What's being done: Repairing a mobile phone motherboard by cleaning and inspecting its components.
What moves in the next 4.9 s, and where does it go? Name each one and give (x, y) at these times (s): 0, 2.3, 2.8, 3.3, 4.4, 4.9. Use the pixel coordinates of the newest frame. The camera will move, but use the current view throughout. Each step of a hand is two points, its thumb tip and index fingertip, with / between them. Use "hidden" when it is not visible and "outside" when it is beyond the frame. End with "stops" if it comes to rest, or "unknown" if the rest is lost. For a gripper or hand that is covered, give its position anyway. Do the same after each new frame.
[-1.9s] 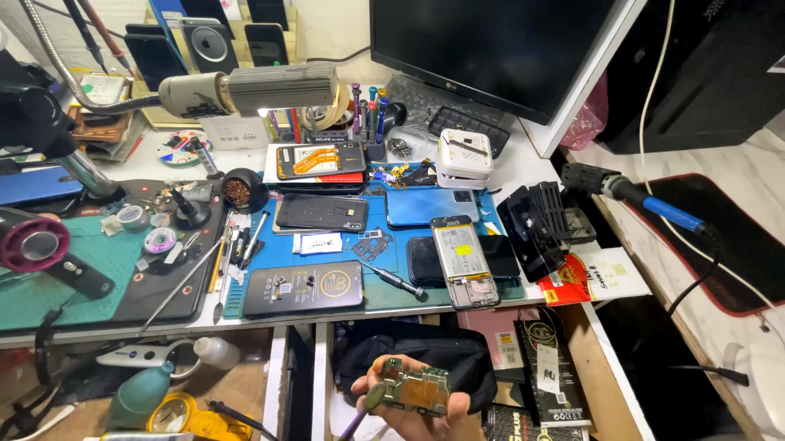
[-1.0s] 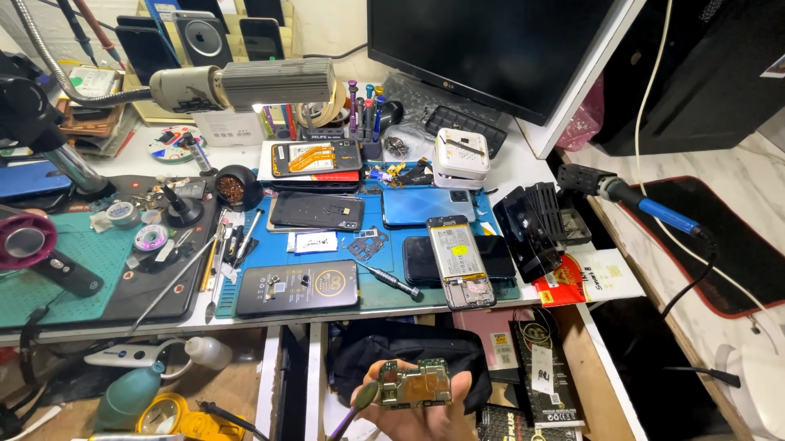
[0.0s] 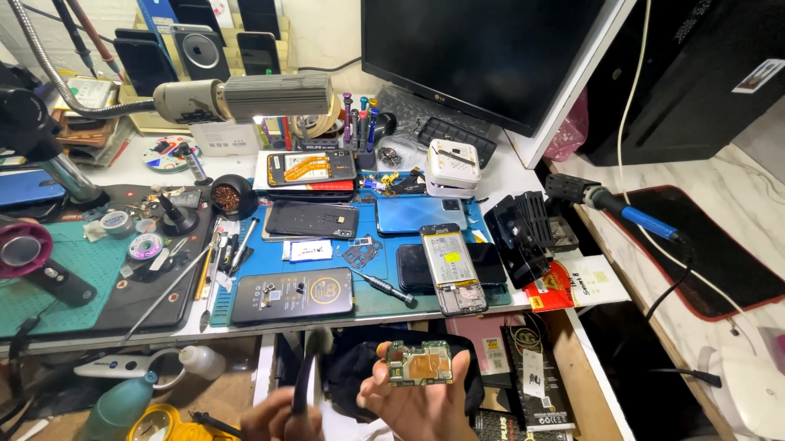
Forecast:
green phone motherboard with copper shield: (420, 364) (411, 322) (379, 319) (382, 320) (400, 331) (410, 323)
purple and green toothbrush: hidden (359, 345) (367, 343) (372, 343) (366, 321) (323, 321)
right hand: (468, 355)/(382, 351) (432, 330)/(387, 303) (444, 337)/(402, 299) (439, 334)/(406, 296) (394, 350)/(400, 299) (395, 342)/(417, 287)

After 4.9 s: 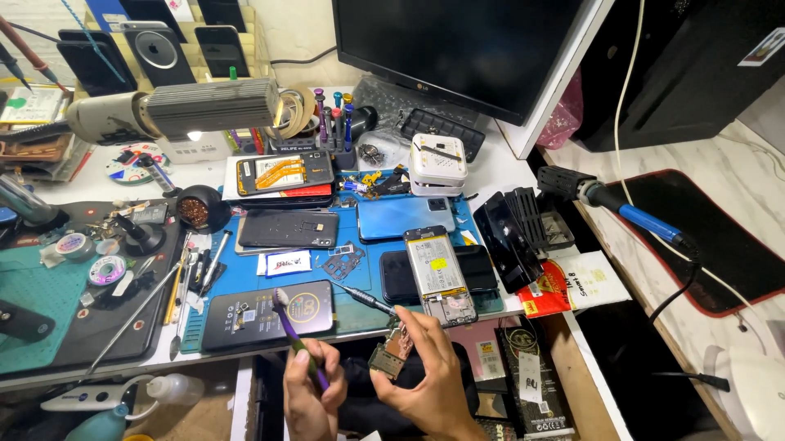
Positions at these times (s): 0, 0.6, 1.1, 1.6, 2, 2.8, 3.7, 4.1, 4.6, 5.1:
green phone motherboard with copper shield: (392, 349) (384, 355) (378, 352) (380, 353) (382, 360) (380, 361) outside outside outside outside
purple and green toothbrush: (300, 347) (307, 355) (343, 382) (350, 379) (327, 381) (255, 327) (239, 434) outside outside outside
small translucent white plastic bottle: (175, 390) (175, 390) (175, 390) (175, 390) (175, 390) (175, 390) (175, 390) (175, 390) (156, 399) outside
left hand: (307, 352)/(320, 356) (350, 355)/(339, 373) (384, 370)/(374, 373) (388, 370)/(380, 382) (364, 367)/(361, 385) (262, 362)/(281, 338) (264, 437)/(261, 432) outside (171, 407)/(155, 392) outside
right hand: (377, 370)/(398, 310) (366, 371)/(389, 318) (368, 364)/(379, 323) (365, 367)/(380, 323) (366, 374)/(385, 320) (366, 385)/(384, 325) outside outside outside outside

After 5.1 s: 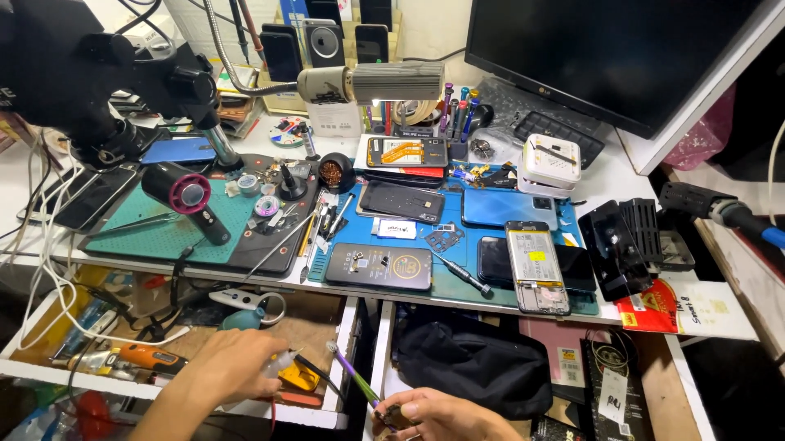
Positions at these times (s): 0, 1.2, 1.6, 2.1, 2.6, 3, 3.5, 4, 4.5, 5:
green phone motherboard with copper shield: (392, 419) (398, 417) (410, 408) (413, 420) (460, 353) (483, 329) (515, 309) (513, 315) (511, 318) (505, 319)
purple and green toothbrush: (357, 379) (360, 378) (375, 354) (371, 355) (327, 339) (318, 347) (457, 333) (480, 355) (485, 360) (454, 333)
small translucent white plastic bottle: (277, 363) (280, 358) (302, 305) (305, 313) stops
left hand: (274, 385)/(274, 360) (274, 377)/(281, 363) (315, 317)/(310, 297) (363, 361)/(370, 371) (317, 352)/(333, 332) (313, 355)/(317, 339) (447, 349)/(450, 331) (468, 366)/(471, 353) (467, 372)/(470, 353) (440, 347)/(442, 334)
right hand: (406, 408)/(380, 410) (408, 409)/(381, 409) (428, 407)/(393, 398) (439, 421)/(387, 410) (489, 346)/(430, 341) (524, 326)/(455, 296) (553, 321)/(495, 277) (552, 331)/(494, 280) (551, 329)/(492, 283) (542, 327)/(489, 283)

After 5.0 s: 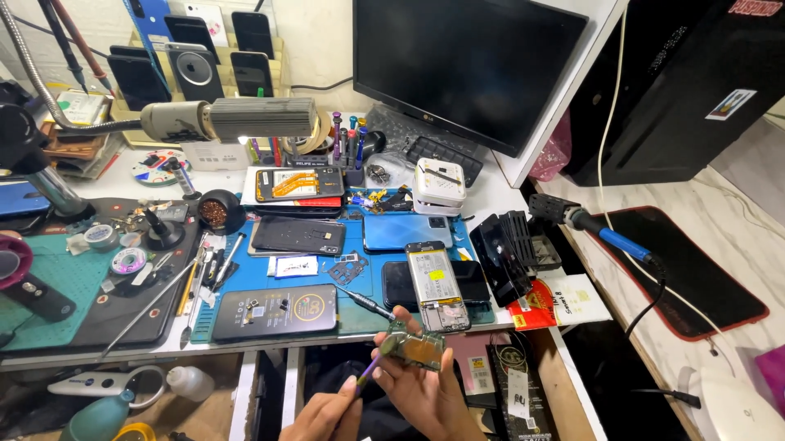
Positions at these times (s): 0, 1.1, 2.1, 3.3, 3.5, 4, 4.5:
green phone motherboard with copper shield: (415, 348) (401, 358) (397, 362) stops
purple and green toothbrush: (365, 374) (343, 377) (325, 376) (340, 382) (335, 377) (353, 388) (363, 383)
left hand: (352, 392)/(353, 379) (326, 393)/(336, 374) (320, 388)/(322, 377) (318, 391)/(329, 378) (312, 386)/(324, 374) (325, 404)/(334, 385) (354, 405)/(363, 383)
right hand: (449, 351)/(397, 312) (440, 345)/(381, 314) (437, 348)/(380, 317) (433, 348)/(377, 318) (430, 352)/(373, 321) (428, 354)/(374, 320) (428, 361)/(376, 322)

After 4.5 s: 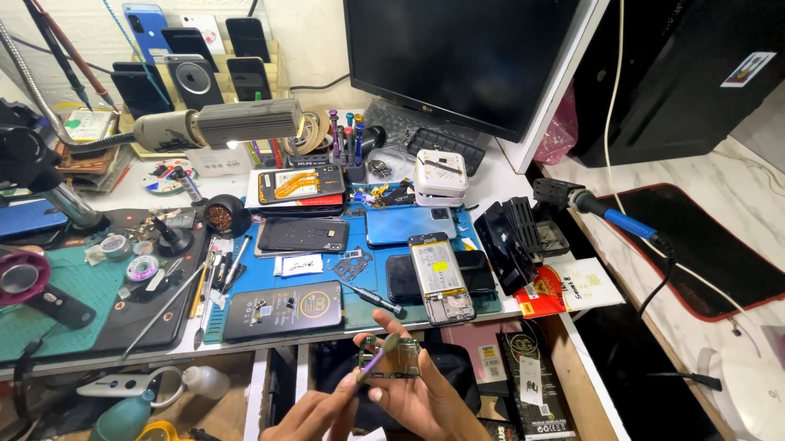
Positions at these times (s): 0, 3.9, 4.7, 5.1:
green phone motherboard with copper shield: (391, 358) (415, 340) (407, 346) (409, 345)
left hand: (355, 398)/(360, 377) (355, 408)/(355, 389) (348, 389)/(345, 400) (348, 410)/(348, 389)
right hand: (425, 352)/(376, 316) (449, 341)/(409, 289) (441, 346)/(407, 309) (443, 346)/(409, 316)

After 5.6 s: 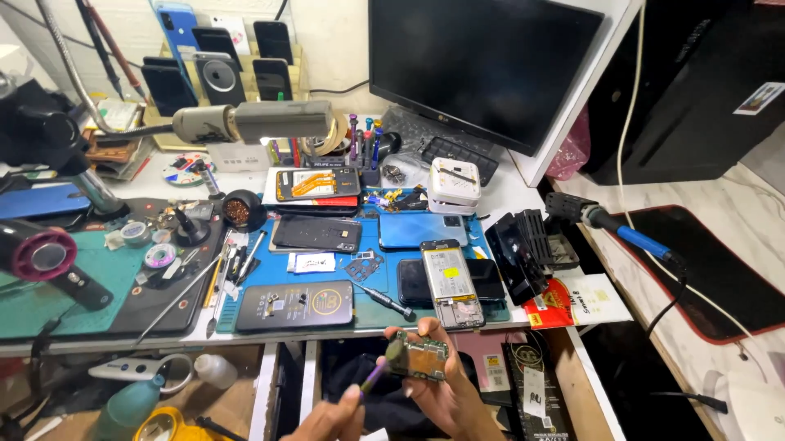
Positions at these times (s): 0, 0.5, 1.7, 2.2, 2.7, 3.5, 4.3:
green phone motherboard with copper shield: (420, 358) (421, 356) (420, 363) (414, 372) (411, 370) (417, 362) (408, 337)
purple and green toothbrush: (369, 381) hidden (349, 375) (356, 384) (359, 379) (363, 371) (399, 366)
right hand: (451, 356)/(420, 335) (455, 351)/(425, 336) (457, 358)/(409, 328) (453, 365)/(400, 312) (448, 361)/(399, 306) (454, 358)/(405, 305) (426, 347)/(429, 291)

